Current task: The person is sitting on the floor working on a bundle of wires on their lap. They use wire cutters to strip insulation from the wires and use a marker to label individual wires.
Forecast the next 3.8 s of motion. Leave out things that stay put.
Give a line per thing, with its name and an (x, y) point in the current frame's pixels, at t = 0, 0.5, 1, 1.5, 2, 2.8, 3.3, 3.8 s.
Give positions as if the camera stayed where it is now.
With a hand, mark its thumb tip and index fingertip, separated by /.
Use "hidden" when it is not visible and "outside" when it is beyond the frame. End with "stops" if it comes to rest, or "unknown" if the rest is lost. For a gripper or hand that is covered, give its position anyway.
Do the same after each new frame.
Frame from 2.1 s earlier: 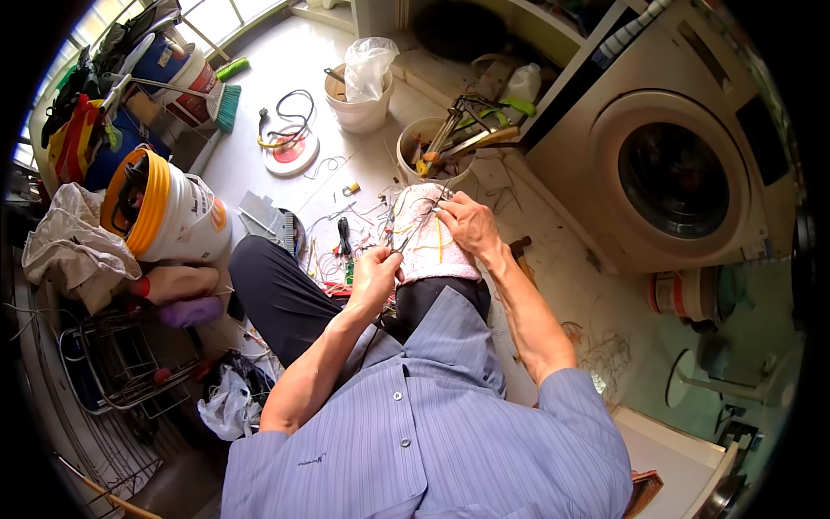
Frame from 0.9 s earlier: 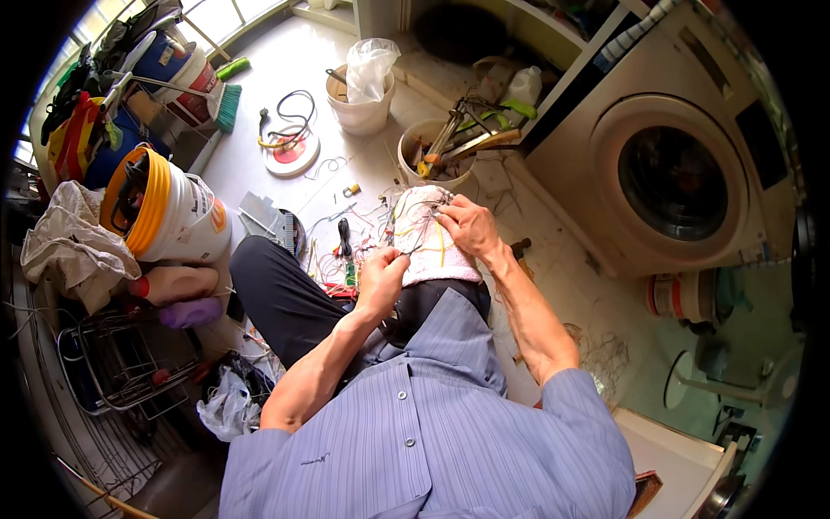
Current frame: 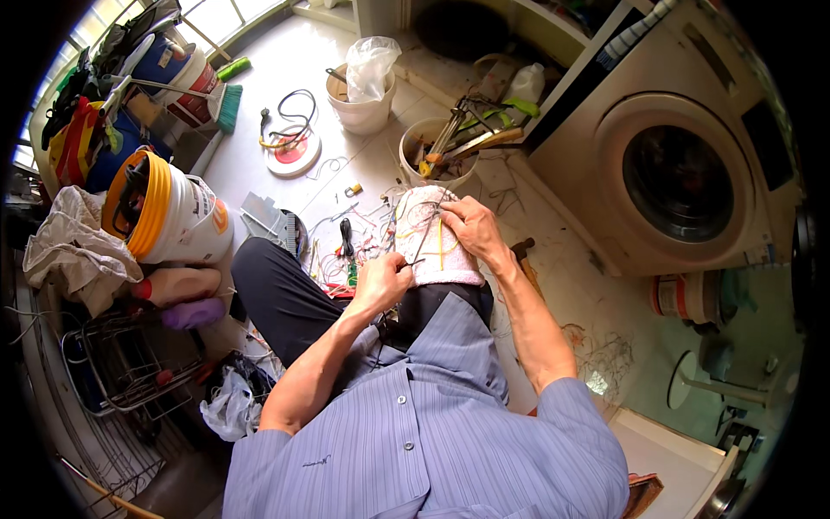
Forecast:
thin dark insulated wire: (423, 239) (413, 231) (420, 228) (415, 229) (420, 216) (430, 217) stops
left hand: (409, 268)/(402, 270) (395, 255)/(387, 242) (408, 239)/(401, 231) (396, 218)/(390, 207) (412, 226)/(410, 222) (419, 225)/(418, 229) (421, 228)/(420, 235) (420, 229)/(424, 234)
right hand: (445, 216)/(444, 205) (441, 216)/(441, 208) (442, 214)/(440, 207) (442, 214)/(440, 208) (455, 201)/(449, 208) (441, 219)/(442, 216) (439, 221)/(442, 217) (443, 215)/(444, 208)

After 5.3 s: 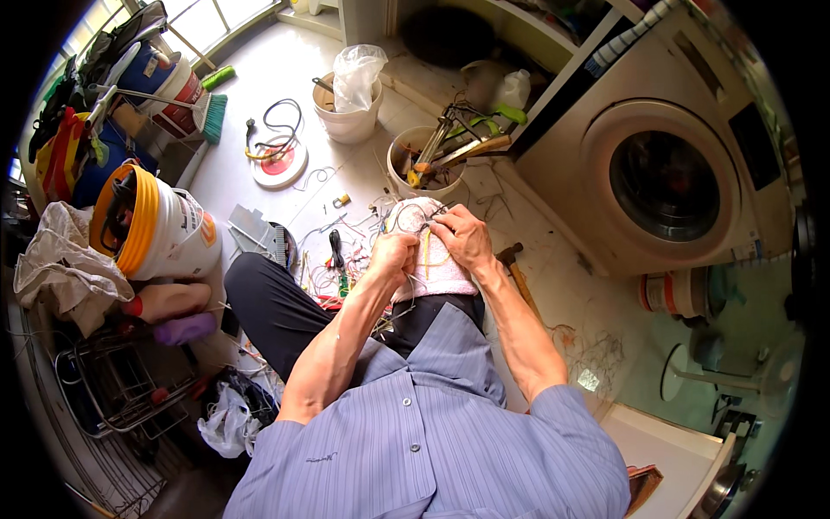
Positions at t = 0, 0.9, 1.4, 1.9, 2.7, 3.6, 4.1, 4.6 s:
small metal wire cutter: (434, 221) (436, 223) (433, 223) (437, 225) (439, 221) (460, 224) (466, 213) (432, 276)
thin dark insulated wire: (423, 228) (413, 241) (418, 236) (417, 239) (403, 246) (413, 257) (408, 252) (405, 321)
left hand: (415, 237)/(404, 247) (398, 259)/(399, 262) (408, 256)/(402, 257) (404, 259)/(398, 261) (382, 282)/(381, 284) (394, 286)/(402, 282) (400, 295)/(405, 290) (389, 281)/(391, 280)
right hand: (436, 226)/(438, 219) (437, 226)/(438, 220) (435, 231)/(436, 225) (439, 231)/(439, 225) (439, 227)/(440, 220) (439, 218)/(437, 224) (447, 207)/(442, 212) (416, 288)/(414, 289)

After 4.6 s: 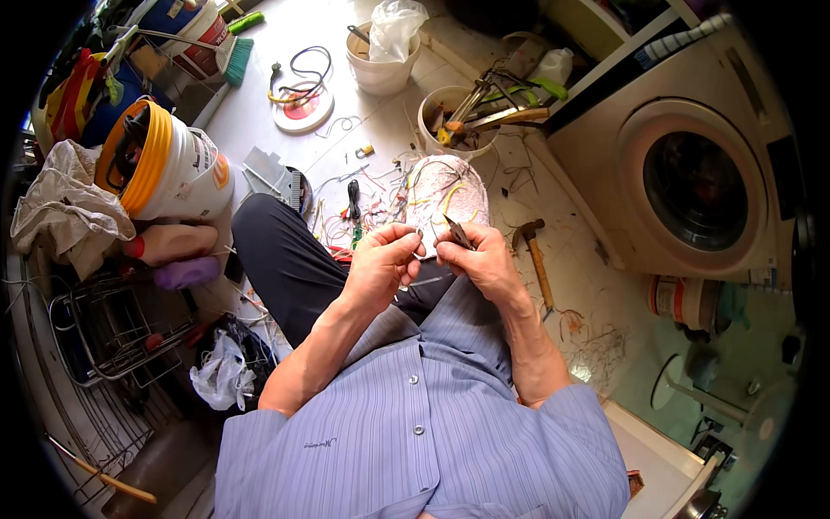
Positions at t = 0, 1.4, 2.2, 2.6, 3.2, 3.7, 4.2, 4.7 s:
small metal wire cutter: (459, 235) (482, 248) (504, 215) (506, 211) (494, 210) (490, 220) (472, 247) (478, 253)
thin dark insulated wire: (425, 280) (432, 292) (468, 233) (460, 245) (453, 232) (451, 227) (450, 239) (451, 245)
left hand: (413, 235)/(415, 234) (425, 218)/(439, 219) (438, 264)/(439, 268) (427, 268)/(427, 270) (434, 238)/(430, 208) (440, 237)/(445, 241) (444, 248)/(447, 252) (443, 249)/(446, 253)
right hand: (441, 246)/(438, 247) (462, 267)/(458, 265) (489, 209)/(480, 214) (485, 208)/(478, 212) (468, 213)/(467, 219) (467, 224)/(466, 235) (463, 252)/(456, 231) (462, 251)/(461, 230)

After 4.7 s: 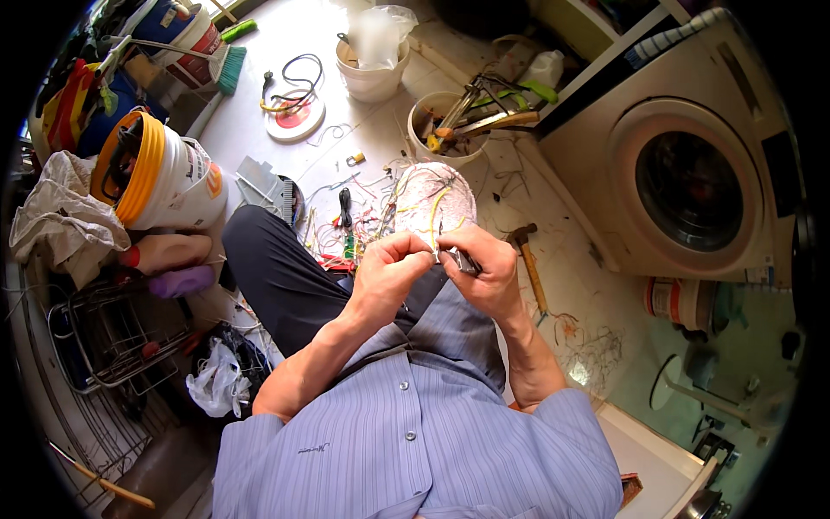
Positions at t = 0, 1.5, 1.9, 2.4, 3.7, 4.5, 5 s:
small metal wire cutter: (463, 261) (433, 262) (444, 264) (465, 240) (452, 219) stops
thin dark insulated wire: (436, 253) (412, 258) (420, 264) (416, 247) (439, 210) stops
left hand: (428, 257)/(431, 262) (405, 263)/(403, 268) (410, 272)/(406, 275) (391, 247)/(392, 249) (429, 214)/(431, 221) stops
right hand: (447, 259)/(445, 238) (419, 270)/(418, 251) (432, 269)/(430, 255) (443, 255)/(443, 262) (454, 226)/(456, 215) stops

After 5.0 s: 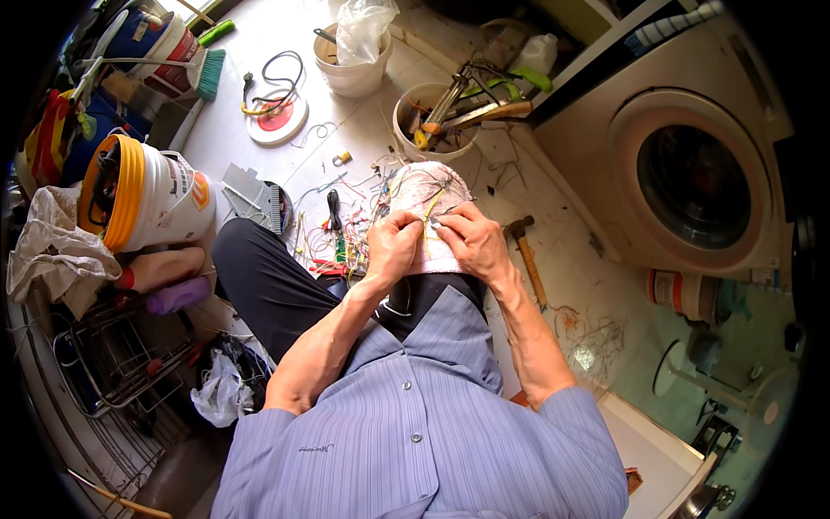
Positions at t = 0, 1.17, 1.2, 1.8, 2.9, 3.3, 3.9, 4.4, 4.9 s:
small metal wire cutter: (438, 226) (435, 227) (435, 226) (450, 240) (490, 231) (470, 229) (480, 217) (464, 228) (478, 225)
thin dark insulated wire: (428, 219) (426, 221) (426, 221) (425, 233) (415, 248) (409, 244) (425, 244) (427, 242) (434, 244)
left hand: (418, 225)/(421, 226) (415, 226)/(418, 226) (415, 226)/(418, 227) (411, 227)/(412, 227) (401, 245)/(398, 251) (394, 245)/(393, 251) (399, 266)/(397, 248) (425, 249)/(426, 250) (421, 254)/(426, 261)
right hand: (442, 229)/(443, 221) (438, 231)/(440, 223) (438, 231)/(440, 224) (442, 239)/(447, 231) (486, 223)/(484, 224) (442, 229)/(442, 221) (448, 218)/(452, 233) (432, 230)/(437, 243) (447, 219)/(457, 240)

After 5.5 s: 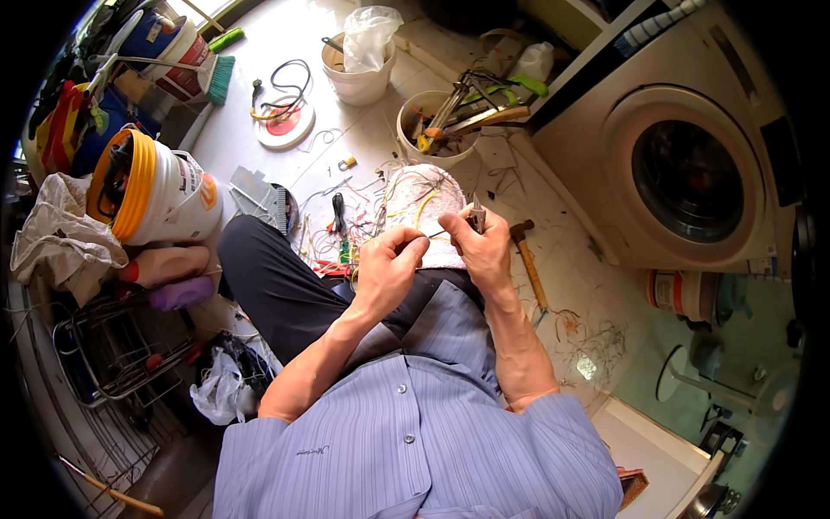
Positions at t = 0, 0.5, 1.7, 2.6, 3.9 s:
small metal wire cutter: (476, 218) (475, 222) (444, 228) (443, 227) (466, 209)
thin dark insulated wire: (436, 235) (435, 239) (435, 221) (432, 227) (367, 212)
left hand: (425, 242)/(426, 245) (426, 244)/(429, 252) (423, 224)/(420, 227) (419, 230)/(421, 237) (353, 219)/(354, 225)
right hand: (445, 219)/(451, 232) (447, 231)/(445, 232) (449, 238)/(452, 223) (448, 235)/(448, 224) (450, 214)/(458, 199)

